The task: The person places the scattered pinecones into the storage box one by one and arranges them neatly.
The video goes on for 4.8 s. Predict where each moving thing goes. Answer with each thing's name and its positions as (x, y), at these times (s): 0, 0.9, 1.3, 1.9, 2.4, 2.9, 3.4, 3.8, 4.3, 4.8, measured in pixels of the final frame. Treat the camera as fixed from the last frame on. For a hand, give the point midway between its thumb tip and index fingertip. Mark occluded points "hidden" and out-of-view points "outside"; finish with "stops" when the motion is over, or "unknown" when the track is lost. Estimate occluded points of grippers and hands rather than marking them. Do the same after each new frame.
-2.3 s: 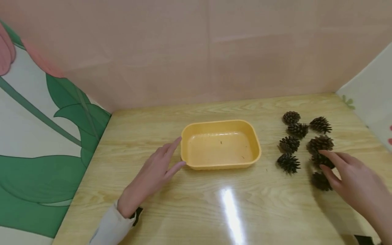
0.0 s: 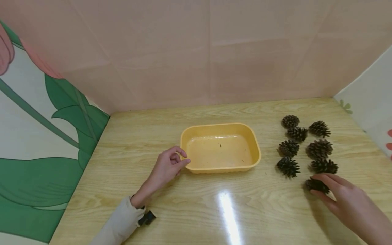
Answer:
small round brown pinecone: (317, 186) (308, 168) (298, 161) (283, 150) (267, 140) (258, 137) (251, 133) (243, 131) (236, 135) (235, 138)
right hand: (321, 186) (306, 167) (301, 162) (287, 151) (273, 142) (264, 138) (256, 134) (248, 133) (241, 135) (240, 138)

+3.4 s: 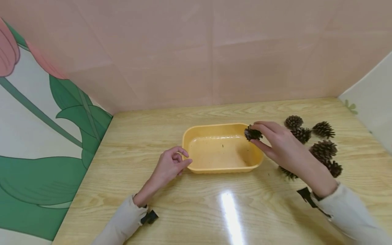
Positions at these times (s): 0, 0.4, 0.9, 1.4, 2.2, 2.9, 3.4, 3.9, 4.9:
small round brown pinecone: (253, 133) (245, 131) (238, 135) (237, 138) (238, 139) (241, 141) stops
right hand: (258, 135) (250, 133) (243, 136) (242, 138) (243, 140) (246, 141) (260, 138) (277, 140) (288, 156)

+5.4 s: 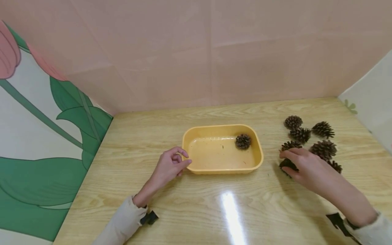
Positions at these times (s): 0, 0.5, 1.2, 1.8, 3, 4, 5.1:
dark spiky pinecone: (288, 167) (290, 168) (290, 166) (284, 163) (282, 156) (274, 149) (253, 145)
right hand: (288, 163) (290, 167) (292, 165) (288, 162) (285, 153) (276, 145) (260, 141)

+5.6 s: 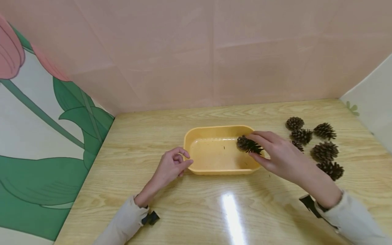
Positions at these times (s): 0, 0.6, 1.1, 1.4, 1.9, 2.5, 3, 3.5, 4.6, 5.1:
dark spiky pinecone: (251, 145) (248, 147) (244, 152) (244, 153) (244, 154) (245, 156) stops
right hand: (255, 144) (252, 146) (248, 152) (248, 153) (248, 153) (248, 154) (250, 155) (261, 149) (315, 136) (331, 154)

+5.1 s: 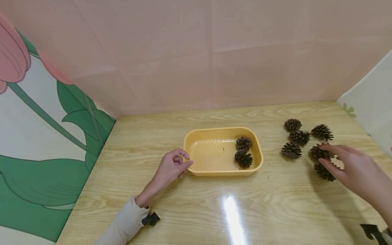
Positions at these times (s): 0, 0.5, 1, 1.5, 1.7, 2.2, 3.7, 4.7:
oval brown pinecone: (325, 172) (325, 172) (329, 170) (326, 168) (324, 168) (322, 166) (284, 156) (261, 141)
right hand: (328, 155) (329, 162) (329, 169) (326, 167) (325, 167) (323, 164) (289, 157) (270, 143)

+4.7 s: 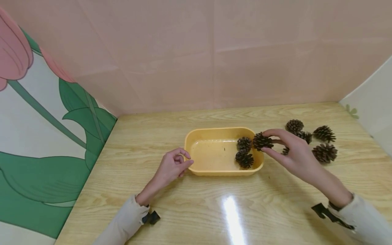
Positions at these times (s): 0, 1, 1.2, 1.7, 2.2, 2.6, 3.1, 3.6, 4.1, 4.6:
oval brown pinecone: (263, 142) (239, 132) (238, 132) (234, 135) (235, 137) (226, 147) stops
right hand: (271, 143) (247, 133) (245, 133) (243, 136) (243, 137) (241, 139) (242, 139) (245, 140) (263, 141) (283, 139)

